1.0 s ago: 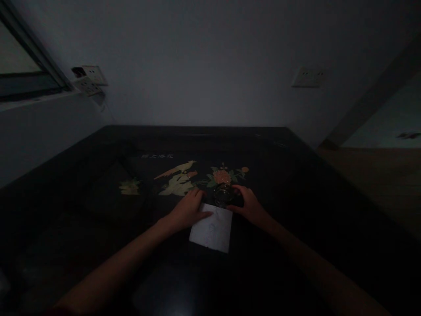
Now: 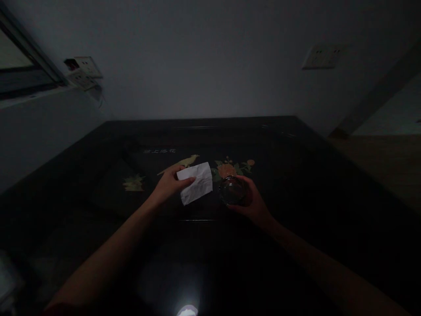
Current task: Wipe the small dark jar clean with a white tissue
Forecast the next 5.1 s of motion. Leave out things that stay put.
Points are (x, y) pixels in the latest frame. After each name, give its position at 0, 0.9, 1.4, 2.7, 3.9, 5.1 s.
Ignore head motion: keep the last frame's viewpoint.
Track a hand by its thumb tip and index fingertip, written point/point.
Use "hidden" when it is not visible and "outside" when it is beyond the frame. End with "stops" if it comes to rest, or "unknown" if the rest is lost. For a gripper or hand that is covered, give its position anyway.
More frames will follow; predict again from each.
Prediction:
small dark glass jar: (234, 191) (234, 191) (237, 201) (232, 199) (231, 200) (233, 195)
white tissue: (196, 183) (223, 199) (221, 203) (231, 222) (230, 214) (231, 215)
left hand: (195, 177)/(191, 175) (224, 218)/(232, 204) (224, 218)/(232, 214) (230, 228)/(239, 220) (232, 222)/(238, 231) (237, 237)/(240, 201)
right hand: (228, 206)/(235, 177) (237, 199)/(231, 181) (240, 187)/(224, 192) (241, 191)/(222, 192) (242, 190)/(223, 191) (242, 184)/(227, 188)

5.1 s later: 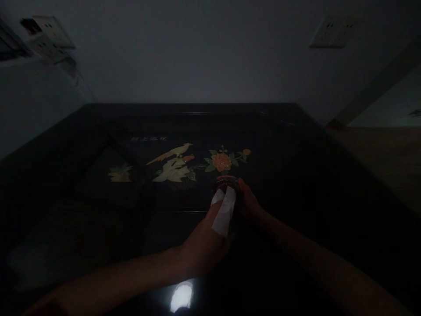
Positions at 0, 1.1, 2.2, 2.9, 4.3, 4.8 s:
white tissue: (224, 209) (223, 208) (221, 206) (218, 201) (220, 205) (221, 202)
left hand: (229, 231)/(234, 194) (224, 220)/(232, 216) (215, 219)/(229, 208) (217, 217)/(230, 207) stops

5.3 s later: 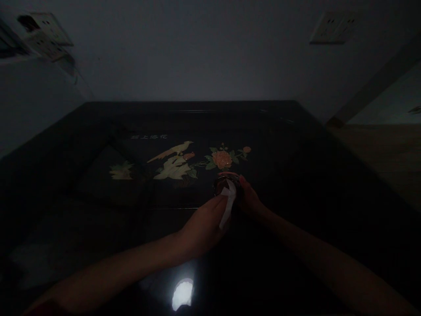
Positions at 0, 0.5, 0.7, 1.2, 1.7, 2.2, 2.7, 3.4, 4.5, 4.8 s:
left hand: (227, 216)/(236, 208) (216, 212)/(226, 205) (216, 208)/(227, 202) (222, 224)/(239, 210) (218, 219)/(233, 204) (216, 209)/(227, 199) (222, 219)/(236, 200) (217, 209)/(227, 203) (222, 217)/(232, 203) (218, 207)/(227, 202)

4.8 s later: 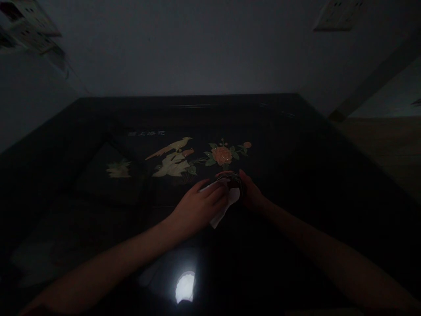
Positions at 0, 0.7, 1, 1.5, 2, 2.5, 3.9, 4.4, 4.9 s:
left hand: (219, 205)/(228, 199) (225, 213)/(239, 190) (221, 212)/(232, 198) (216, 205)/(228, 196) (221, 214)/(232, 217) (216, 208)/(233, 195) (219, 213)/(232, 203) (216, 212)/(232, 199) (232, 222)/(238, 207)

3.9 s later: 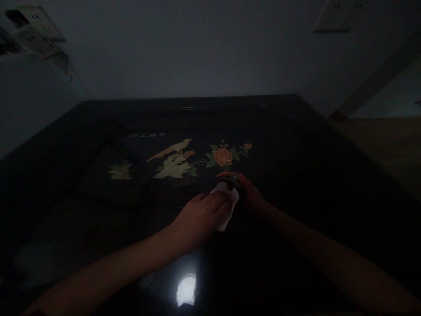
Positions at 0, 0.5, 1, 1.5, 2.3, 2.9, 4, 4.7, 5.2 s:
white tissue: (226, 203) (225, 200) (229, 202) (224, 199) (210, 190) (222, 197) (230, 201) (223, 197) (224, 191)
left hand: (219, 214)/(232, 204) (216, 214)/(232, 201) (233, 224)/(238, 208) (220, 211)/(229, 205) (221, 198)/(221, 194) (221, 208)/(226, 203) (227, 221)/(240, 212) (218, 206)/(229, 200) (218, 209)/(232, 196)
right hand: (238, 172)/(221, 176) (239, 171)/(222, 175) (239, 171)/(221, 174) (237, 170)/(221, 173) (237, 192)/(222, 170) (241, 180)/(222, 182) (243, 171)/(218, 177) unknown

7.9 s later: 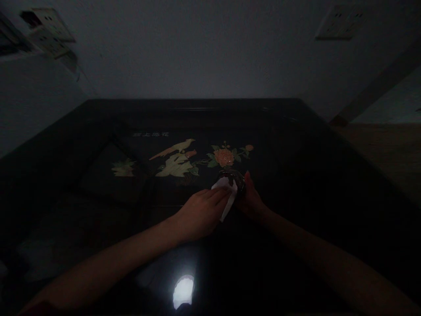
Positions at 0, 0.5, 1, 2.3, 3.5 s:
white tissue: (226, 194) (227, 199) (222, 193) (222, 192) (212, 188)
left hand: (219, 213)/(232, 199) (227, 216)/(237, 201) (217, 202)/(228, 196) (216, 198)/(227, 194) (225, 195)/(227, 192)

